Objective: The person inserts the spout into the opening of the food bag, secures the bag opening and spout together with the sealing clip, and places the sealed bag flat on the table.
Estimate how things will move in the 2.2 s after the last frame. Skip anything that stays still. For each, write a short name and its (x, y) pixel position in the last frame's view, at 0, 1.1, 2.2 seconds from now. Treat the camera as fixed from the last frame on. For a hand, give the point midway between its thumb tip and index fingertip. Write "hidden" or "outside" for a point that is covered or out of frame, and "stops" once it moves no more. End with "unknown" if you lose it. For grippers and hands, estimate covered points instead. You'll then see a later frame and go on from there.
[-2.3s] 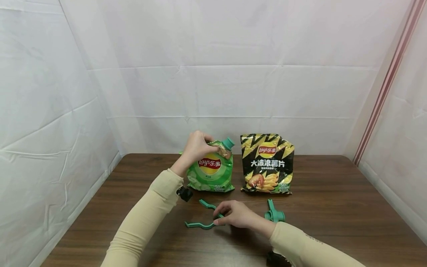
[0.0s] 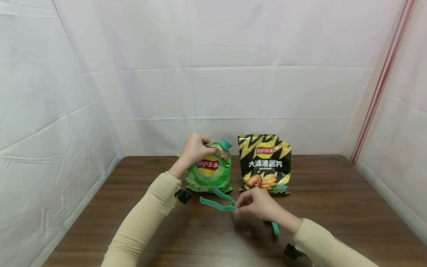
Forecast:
teal hinged sealing clip: (221, 202) (242, 181) (235, 159)
right hand: (231, 206) (249, 189) (243, 171)

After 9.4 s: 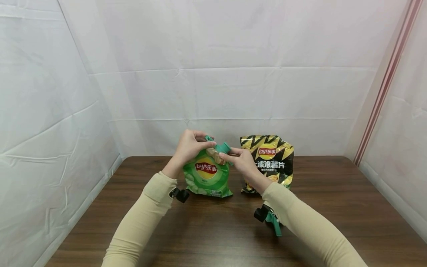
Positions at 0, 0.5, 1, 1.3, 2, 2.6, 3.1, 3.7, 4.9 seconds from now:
left hand: (211, 142) (208, 139) (206, 137) (206, 139) (208, 139) (209, 138) (202, 144) (190, 155) (184, 158)
right hand: (216, 151) (217, 150) (216, 150) (216, 150) (217, 150) (218, 150) (218, 151) (220, 162) (219, 164)

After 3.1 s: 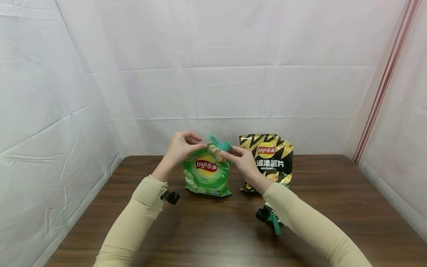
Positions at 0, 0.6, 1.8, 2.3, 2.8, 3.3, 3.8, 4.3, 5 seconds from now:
green Lay's chip bag: (207, 170) (206, 169) (205, 167) (203, 168) (199, 170) stops
teal hinged sealing clip: (222, 148) (224, 149) (223, 144) (221, 146) (219, 151) (220, 157) stops
teal pour spout: (227, 146) (228, 146) (227, 141) (224, 144) (223, 150) (222, 156) stops
left hand: (201, 143) (189, 154) (183, 157) (183, 164) (178, 163) (178, 163) (179, 163) (178, 162) (190, 159)
right hand: (218, 150) (220, 162) (219, 163) (218, 164) (215, 168) (216, 169) (216, 168) (217, 168) (221, 173)

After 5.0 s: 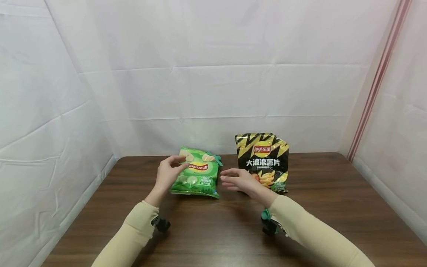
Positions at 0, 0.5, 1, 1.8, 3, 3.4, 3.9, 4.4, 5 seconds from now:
teal sealing clip with spout: (268, 215) (268, 215) (268, 215) (268, 215) (272, 215) (272, 215) (273, 215) (271, 205) (267, 196)
left hand: (186, 159) (204, 164) (218, 169) (234, 180) (237, 182) (237, 182) (237, 181) (237, 179) (240, 174)
right hand: (217, 173) (233, 175) (250, 178) (268, 196) (270, 210) (270, 210) (269, 207) (268, 196) (263, 187)

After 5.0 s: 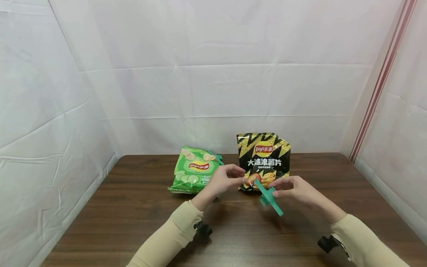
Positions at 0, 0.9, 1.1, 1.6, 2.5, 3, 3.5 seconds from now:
teal sealing clip with spout: (268, 197) (264, 186) (262, 185) stops
right hand: (264, 187) (258, 176) (256, 175) (256, 174) (257, 171) (256, 176) (256, 176)

